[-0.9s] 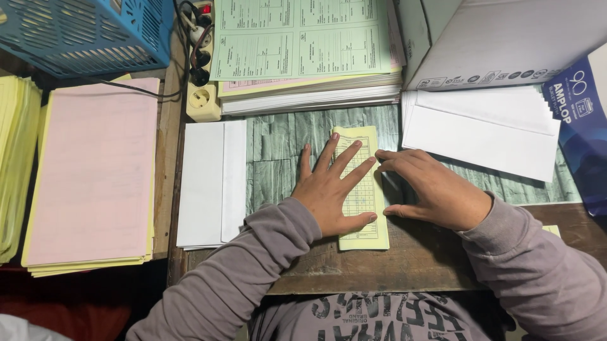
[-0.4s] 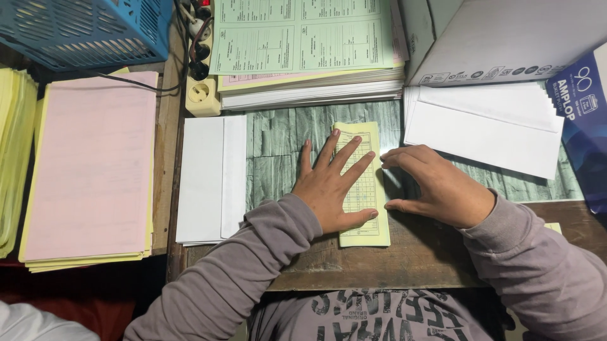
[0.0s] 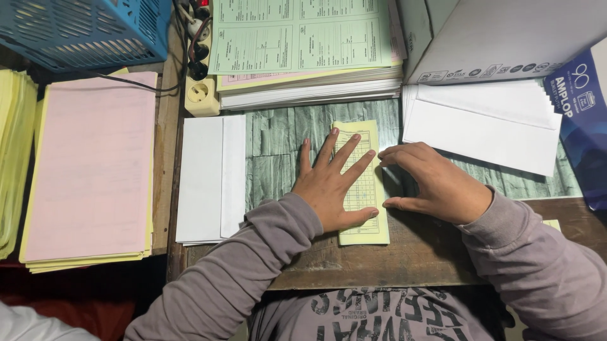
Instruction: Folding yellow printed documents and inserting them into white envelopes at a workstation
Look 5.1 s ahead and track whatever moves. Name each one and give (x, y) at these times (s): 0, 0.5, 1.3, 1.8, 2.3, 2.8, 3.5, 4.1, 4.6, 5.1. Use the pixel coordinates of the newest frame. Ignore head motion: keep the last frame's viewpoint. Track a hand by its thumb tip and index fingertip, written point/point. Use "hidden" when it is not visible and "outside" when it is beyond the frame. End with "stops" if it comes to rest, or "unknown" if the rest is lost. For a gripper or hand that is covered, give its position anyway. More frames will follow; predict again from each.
white envelope: (481, 130) (481, 130) (481, 130) (481, 130) (481, 130) (481, 130) (479, 135) (370, 169) (357, 145) (359, 142)
left hand: (376, 212)/(372, 152) (374, 219)/(371, 150) (366, 202)/(339, 131) (342, 299)/(345, 221) (363, 203)/(356, 168) (363, 189)/(354, 164) (362, 191)/(354, 165) (359, 198)/(332, 192) (332, 154)/(329, 140) (329, 152)/(312, 122)
right hand: (381, 207)/(381, 164) (391, 217)/(376, 210) (368, 198)/(364, 166) (372, 196)/(365, 170) (375, 193)/(369, 171) (472, 128)/(476, 93) (484, 121)/(487, 102) (389, 159)/(386, 110) (371, 145)/(366, 117) (366, 151)/(371, 127)

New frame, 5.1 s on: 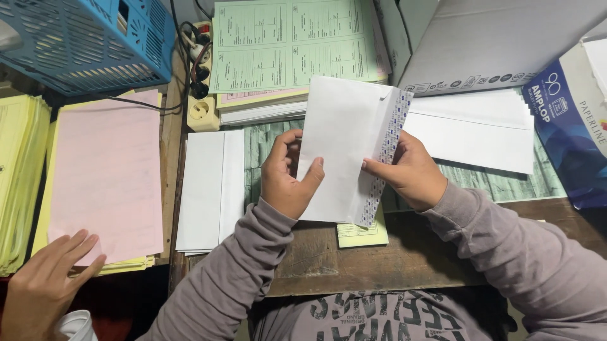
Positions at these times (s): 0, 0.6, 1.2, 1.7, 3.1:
folded yellow printed document: (362, 233) (362, 233) (362, 233) (368, 203) (398, 138)
white envelope: (348, 152) (341, 157) (292, 157) (294, 153) (300, 145)
left hand: (321, 162)/(305, 135) (342, 192)/(299, 119) (290, 168)/(281, 127) (294, 161)/(280, 119) (312, 162)/(258, 110)
right hand: (356, 161)/(360, 138) (343, 166)/(350, 150) (362, 177)/(335, 176) (353, 205)/(337, 190) (382, 154)/(377, 136)

